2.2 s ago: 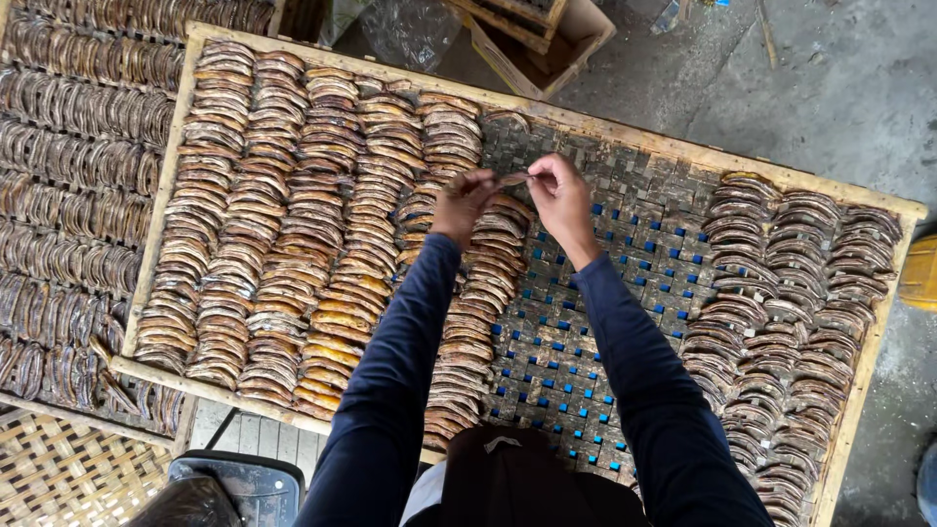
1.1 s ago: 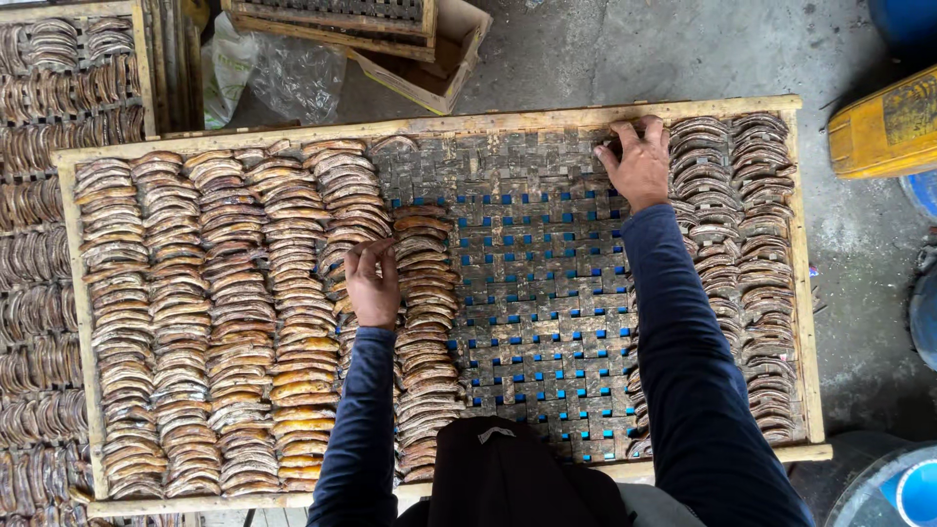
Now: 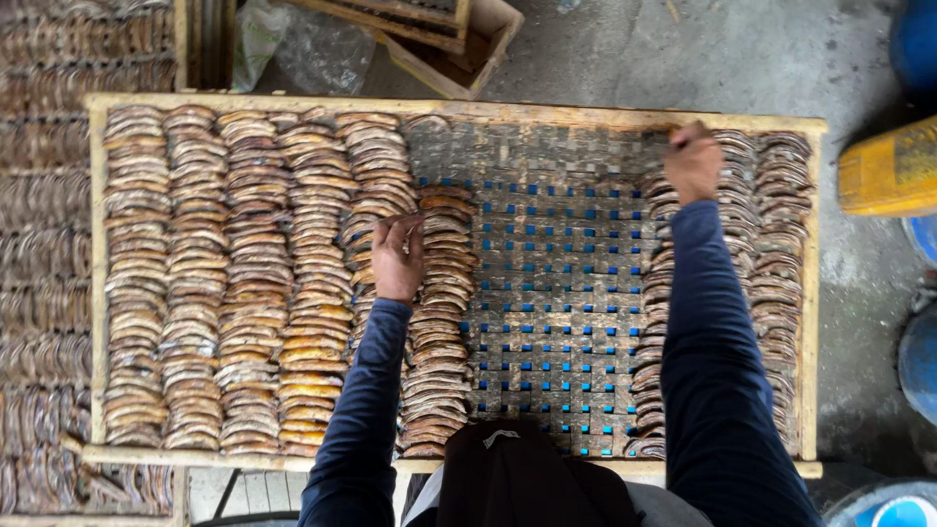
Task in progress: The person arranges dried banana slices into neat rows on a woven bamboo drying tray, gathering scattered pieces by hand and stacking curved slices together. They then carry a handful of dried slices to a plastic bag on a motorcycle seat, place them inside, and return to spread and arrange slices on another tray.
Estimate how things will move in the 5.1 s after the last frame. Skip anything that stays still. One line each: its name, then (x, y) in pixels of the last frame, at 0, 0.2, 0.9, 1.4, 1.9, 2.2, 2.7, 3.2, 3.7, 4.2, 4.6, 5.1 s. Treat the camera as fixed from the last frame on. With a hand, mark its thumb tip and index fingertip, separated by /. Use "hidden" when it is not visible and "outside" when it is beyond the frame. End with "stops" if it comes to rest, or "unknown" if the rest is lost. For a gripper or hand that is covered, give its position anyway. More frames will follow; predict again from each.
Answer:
bunch of golden dried banana slices: (682, 142) (695, 127) (431, 161) (442, 158) (444, 152) (439, 153) (444, 152) (431, 154) stops
bunch of dried banana slices: (659, 193) (659, 193) (659, 193) (659, 193) (659, 193) (659, 193) (659, 193) (659, 193) (659, 166) (664, 185) (670, 184) (400, 127)
left hand: (418, 228)/(418, 219) (407, 223)/(408, 214) (414, 184)/(416, 168) (422, 172)/(418, 148) (423, 162)/(418, 152) (429, 159)/(422, 151) (429, 158)/(425, 146) (396, 187)/(389, 183) (380, 300)/(376, 296) (387, 325)/(384, 320) (401, 306)/(399, 298) (400, 206)/(395, 192)
right hand: (673, 136)/(680, 133) (695, 120)/(699, 117) (454, 168)/(453, 157) (457, 168)/(457, 153) (465, 150)/(464, 143) (461, 156)/(456, 143) (466, 146)/(464, 141) (612, 167)/(623, 147) (628, 183)/(650, 166) (648, 190)/(656, 196) (664, 183)/(660, 186) (417, 135)/(415, 127)

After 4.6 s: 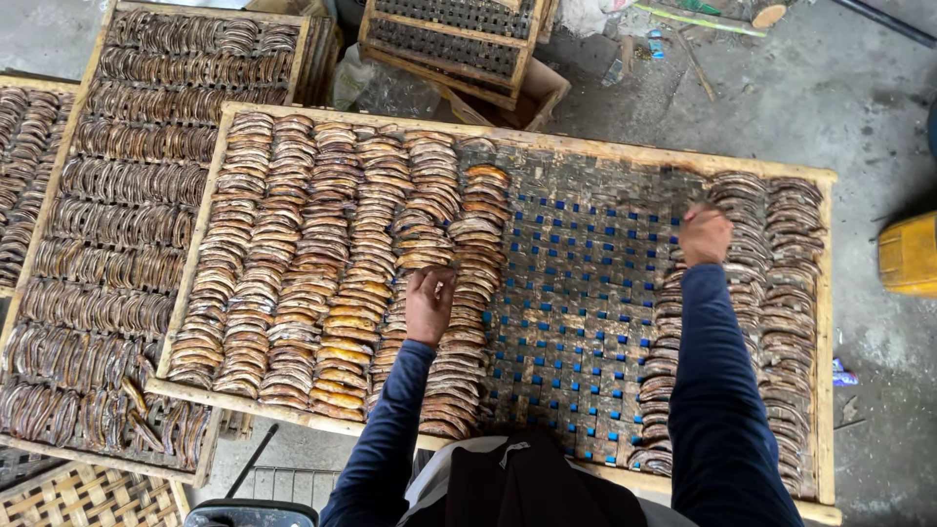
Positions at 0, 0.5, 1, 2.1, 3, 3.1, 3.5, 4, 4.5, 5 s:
bunch of dried banana slices: (695, 214) (468, 143) (471, 146) (468, 167) hidden hidden hidden hidden hidden hidden
small bunch of dried banana slices: (650, 463) (650, 463) (650, 463) (650, 463) (626, 461) (630, 458) (640, 453) (459, 456) (473, 481) (481, 488)
left hand: (450, 280)/(450, 273) (460, 204)/(457, 193) (460, 182)/(455, 163) (401, 351)/(396, 345) (413, 459)/(413, 441) (424, 468)/(424, 451) (436, 477)/(436, 461) (427, 482)/(427, 467) (452, 474)/(455, 465) (451, 467)/(454, 458)
right hand: (689, 210)/(685, 213) (481, 152)/(480, 144) (496, 157)/(493, 144) (665, 399)/(668, 391) (588, 472)/(609, 470) (594, 472)/(613, 473) (626, 468)/(634, 460) (477, 457)/(477, 450) (491, 469)/(490, 468) (609, 476)/(624, 476)

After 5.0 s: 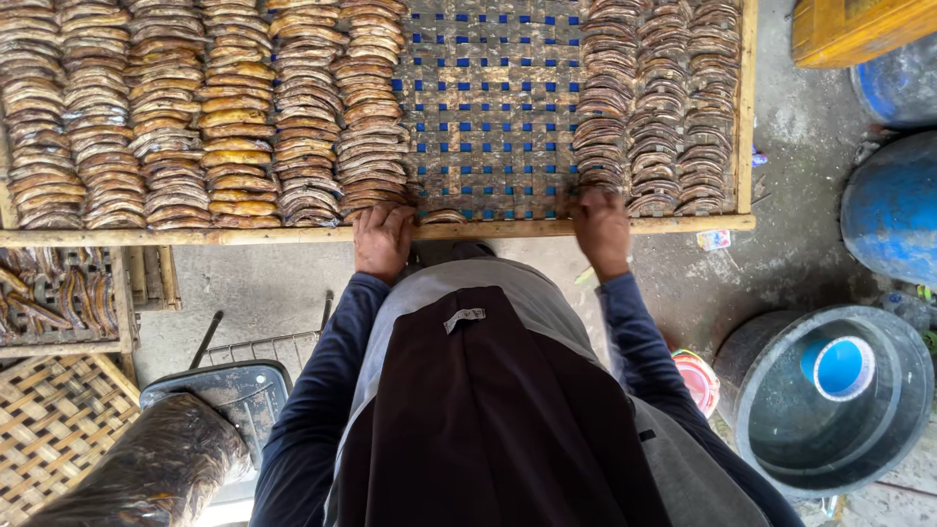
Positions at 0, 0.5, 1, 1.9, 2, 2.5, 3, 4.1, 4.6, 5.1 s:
small bunch of dried banana slices: (597, 190) (602, 185) (609, 195) (438, 212) (440, 209) stops
bunch of dried banana slices: (600, 168) (600, 168) (600, 168) (600, 168) (600, 168) (595, 163) (600, 161) (464, 181) (419, 187) (434, 192)
left hand: (409, 221)/(411, 210) (426, 218)/(422, 209) (442, 215)/(437, 207) (426, 221)/(425, 211) (424, 218)/(423, 210) (417, 215)/(418, 206) (424, 212)/(425, 204) (384, 197)/(383, 189) (415, 209)/(411, 191) (418, 205)/(417, 194)
right hand: (570, 210)/(585, 205) (605, 201)/(607, 191) (603, 195)/(606, 191) (441, 218)/(444, 212) (447, 214)/(447, 211) (572, 183)/(593, 149) (573, 188)/(593, 177) (484, 188)/(486, 185) (444, 192)/(440, 186) (450, 181)/(445, 171)

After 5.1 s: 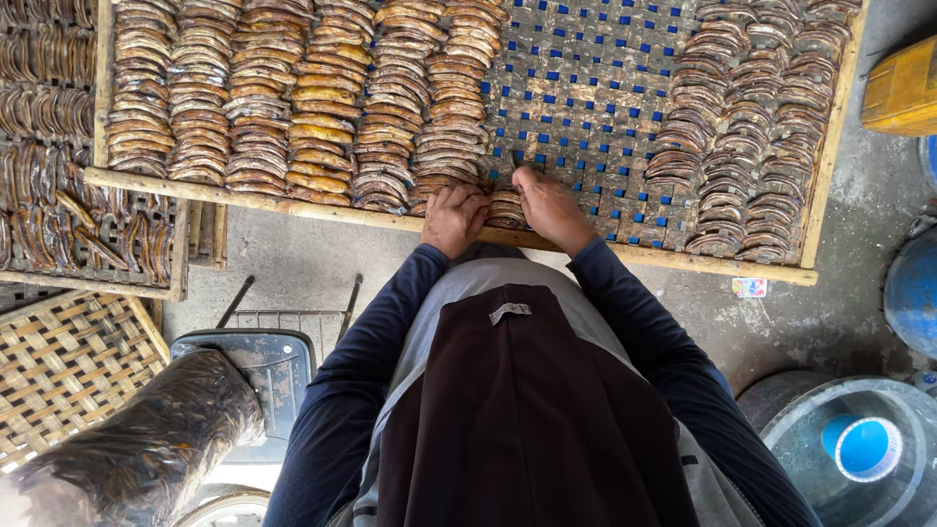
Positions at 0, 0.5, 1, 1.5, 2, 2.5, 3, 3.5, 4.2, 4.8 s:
bunch of dried banana slices: (672, 168) (672, 168) (672, 168) (672, 168) (682, 162) (679, 161) (680, 161) (497, 175) (509, 172) (509, 172)
bunch of dried banana slices: (682, 139) (682, 139) (682, 139) (682, 139) (682, 139) (682, 139) (682, 139) (682, 139) (682, 139) (695, 110)
left hand: (485, 210)/(487, 200) (478, 184)/(481, 171) (491, 197)/(489, 190) (492, 198)/(494, 192) (497, 200)/(495, 191) (483, 200)/(484, 192) (473, 196)/(472, 187) (460, 179)/(457, 171) (488, 184)/(490, 174) (485, 187)/(490, 176)
right hand: (521, 193)/(519, 183) (525, 192)/(515, 182) (513, 197)/(516, 190) (609, 167)/(621, 148) (652, 172)/(670, 164) (666, 178)/(667, 174) (672, 166)/(677, 163) (516, 177)/(517, 168) (558, 163)/(559, 154) (647, 125)/(677, 109)

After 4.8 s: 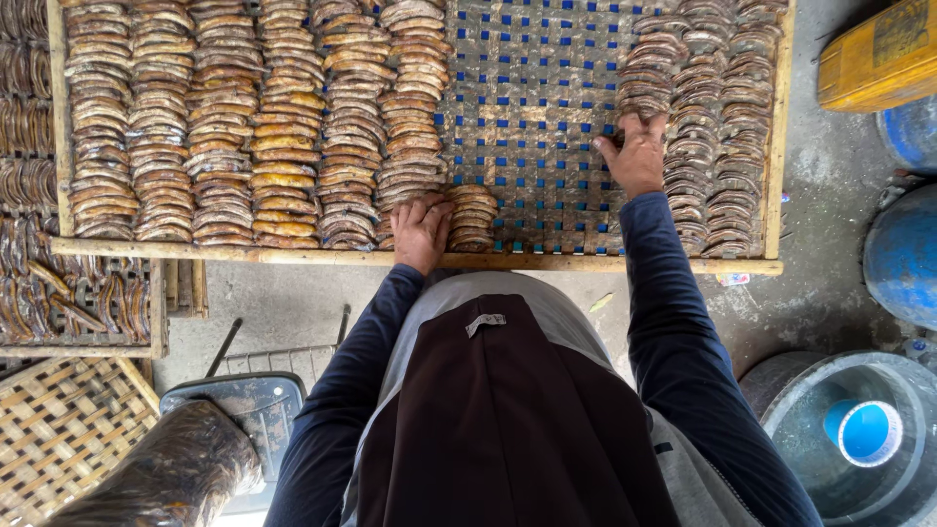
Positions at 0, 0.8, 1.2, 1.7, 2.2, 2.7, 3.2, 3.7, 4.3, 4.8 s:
bunch of dried banana slices: (641, 120) (656, 124) (650, 120) (458, 164) (466, 170) stops
bunch of dried banana slices: (644, 95) (644, 95) (644, 95) (644, 95) (644, 95) (644, 95) (644, 95) (638, 77) (638, 77) (667, 79)
left hand: (446, 216)/(449, 205) (441, 221)/(444, 210) (438, 219)/(441, 207) (433, 199)/(435, 188) (453, 206)/(449, 181) (454, 207)/(445, 183) (448, 197)/(441, 179) (452, 193)/(448, 177) stops
right hand: (597, 139)/(623, 121) (653, 123)/(654, 121) (650, 121)/(650, 121) (465, 159)/(472, 153) (483, 161)/(485, 151) (491, 164)/(492, 159) (510, 161)/(510, 156) (596, 96)/(619, 62) (624, 95)/(628, 79) (660, 78)/(666, 75)

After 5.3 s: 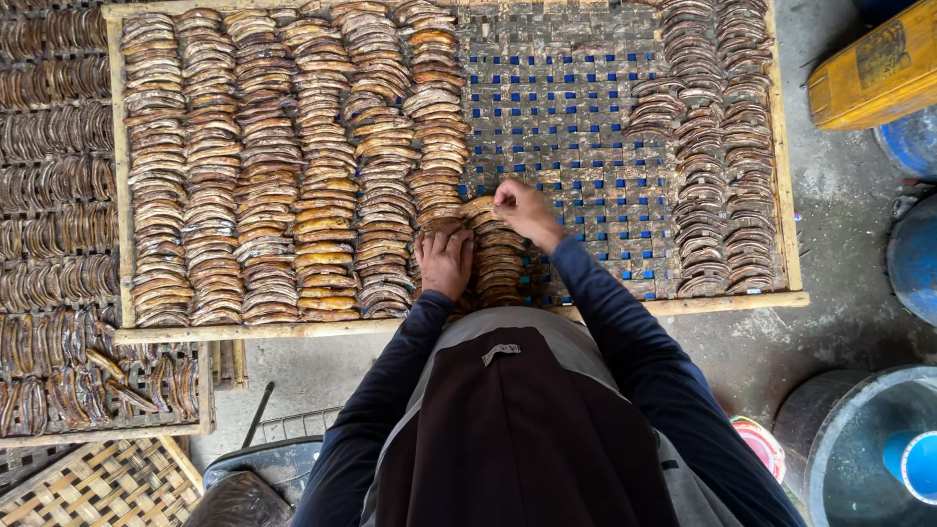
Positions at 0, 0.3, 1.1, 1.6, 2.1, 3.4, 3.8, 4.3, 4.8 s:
bunch of dried banana slices: (653, 120) (653, 120) (653, 120) (653, 120) (653, 120) (652, 90) (646, 97) (652, 93) (653, 96)
left hand: (469, 243)/(466, 232) (486, 244)/(478, 218) (493, 225)/(480, 204) (478, 226)/(468, 213) (568, 205)/(578, 206) (408, 282)/(407, 256) (366, 339)/(353, 330) (400, 275)/(393, 261) (401, 279)/(399, 268)
right hand: (495, 205)/(499, 200) (509, 210)/(512, 201) (516, 196)/(512, 190) (527, 190)/(522, 181) (573, 199)/(570, 193) (626, 105)/(651, 74) (609, 112)/(650, 82) (631, 107)/(647, 92) (631, 114)/(646, 105)

